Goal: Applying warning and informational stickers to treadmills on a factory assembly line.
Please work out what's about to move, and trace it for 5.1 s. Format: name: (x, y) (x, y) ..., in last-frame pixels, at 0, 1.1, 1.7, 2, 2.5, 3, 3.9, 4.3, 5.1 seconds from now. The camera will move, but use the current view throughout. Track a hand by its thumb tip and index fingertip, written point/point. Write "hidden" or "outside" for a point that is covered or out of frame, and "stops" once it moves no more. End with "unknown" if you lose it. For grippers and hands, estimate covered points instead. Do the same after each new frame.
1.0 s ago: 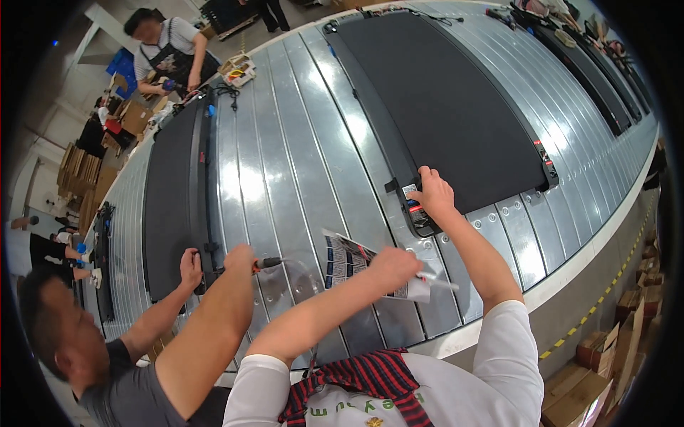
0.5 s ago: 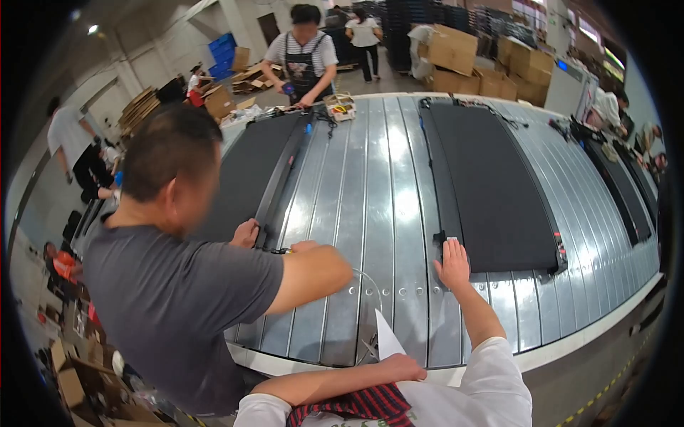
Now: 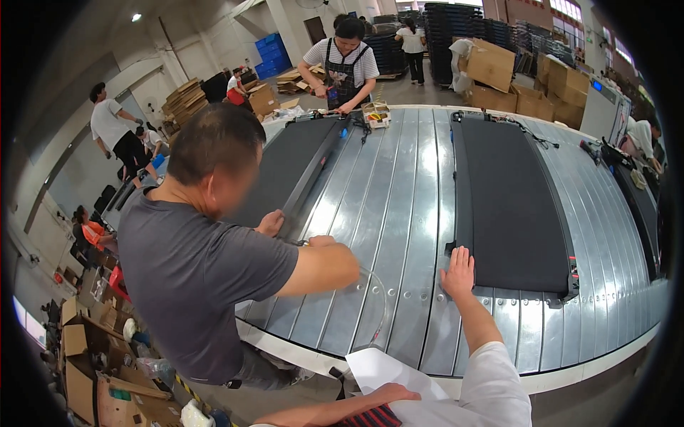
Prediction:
bunch of sticker sheets: (393, 378) (454, 382) (420, 327) (412, 324) (392, 319) (362, 321) (346, 306) (344, 310) (326, 314)
left hand: (414, 406)/(417, 404) (438, 390)/(437, 385) (397, 306)/(394, 297) (389, 310)/(387, 303) (377, 307)/(375, 301) (361, 300)/(364, 298) (357, 303)/(362, 303) (348, 303)/(356, 304) (318, 286)/(325, 283)
right hand: (443, 271)/(458, 250) (441, 276)/(453, 254) (457, 320)/(446, 318) (447, 306)/(446, 296) (406, 325)/(405, 314) (371, 319)/(378, 307) (370, 307)/(369, 306) (365, 305)/(363, 307) (325, 310)/(325, 305)

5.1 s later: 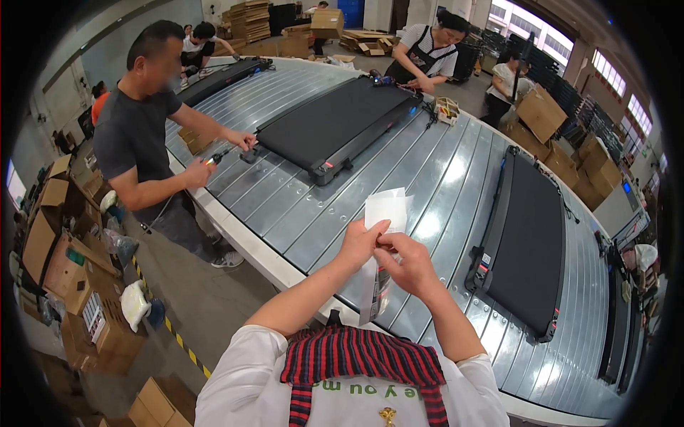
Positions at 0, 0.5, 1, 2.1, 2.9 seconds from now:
bunch of sticker sheets: (381, 251) (370, 262) (354, 249) (234, 250) (223, 232)
left hand: (382, 222)/(384, 223) (376, 232)/(377, 236) (360, 242)/(361, 238) (229, 268)/(234, 260) (206, 235)/(212, 236)
right hand: (390, 246)/(392, 241) (375, 247)/(371, 239) (415, 249)/(431, 217) (243, 263)/(230, 238) (235, 208)/(236, 204)

